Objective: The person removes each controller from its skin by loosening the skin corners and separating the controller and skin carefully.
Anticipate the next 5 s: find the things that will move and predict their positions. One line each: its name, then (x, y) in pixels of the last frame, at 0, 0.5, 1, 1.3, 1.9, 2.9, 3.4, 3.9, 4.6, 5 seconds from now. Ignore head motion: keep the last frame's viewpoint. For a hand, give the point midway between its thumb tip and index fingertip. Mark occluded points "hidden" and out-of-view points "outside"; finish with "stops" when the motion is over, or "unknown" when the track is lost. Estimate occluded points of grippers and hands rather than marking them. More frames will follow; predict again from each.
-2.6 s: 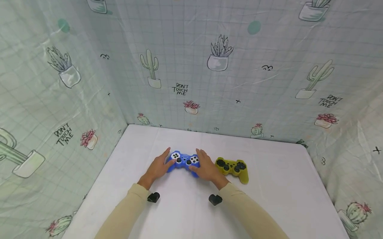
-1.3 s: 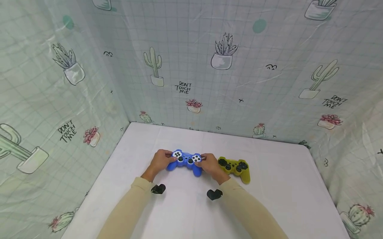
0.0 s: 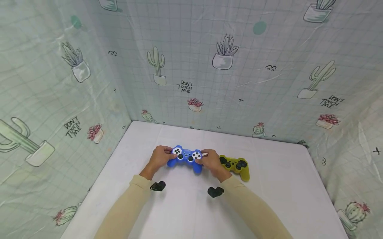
left hand: (173, 153) (173, 152) (175, 151) (176, 152) (177, 152) (175, 150) (174, 150) (174, 150) (175, 145) (175, 143)
right hand: (198, 157) (198, 155) (195, 155) (196, 154) (196, 154) (195, 152) (195, 151) (194, 152) (195, 147) (195, 146)

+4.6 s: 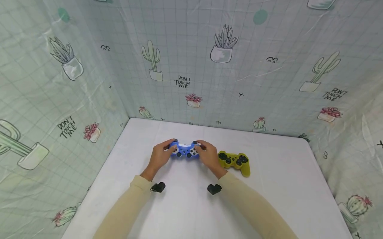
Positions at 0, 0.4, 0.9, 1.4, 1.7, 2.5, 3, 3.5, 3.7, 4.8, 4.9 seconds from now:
left hand: (174, 143) (173, 141) (174, 142) (171, 143) (171, 145) (171, 153) (172, 155) (173, 157) (173, 158) stops
right hand: (195, 144) (195, 143) (194, 144) (192, 146) (191, 148) (190, 154) (189, 158) stops

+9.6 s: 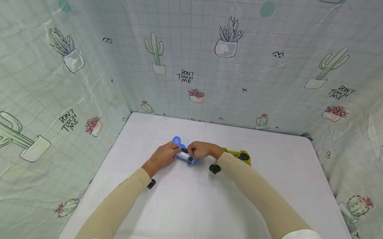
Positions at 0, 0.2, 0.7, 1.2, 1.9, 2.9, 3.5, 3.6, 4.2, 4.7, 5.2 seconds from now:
right hand: (192, 157) (191, 157) (188, 157) (189, 159) (192, 162) (193, 161) (189, 159) (188, 159) (189, 155) (198, 158) (200, 159)

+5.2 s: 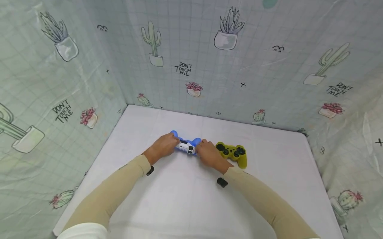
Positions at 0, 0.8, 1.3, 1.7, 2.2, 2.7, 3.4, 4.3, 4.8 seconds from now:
right hand: (197, 153) (195, 151) (187, 150) (186, 150) (186, 147) (186, 150) stops

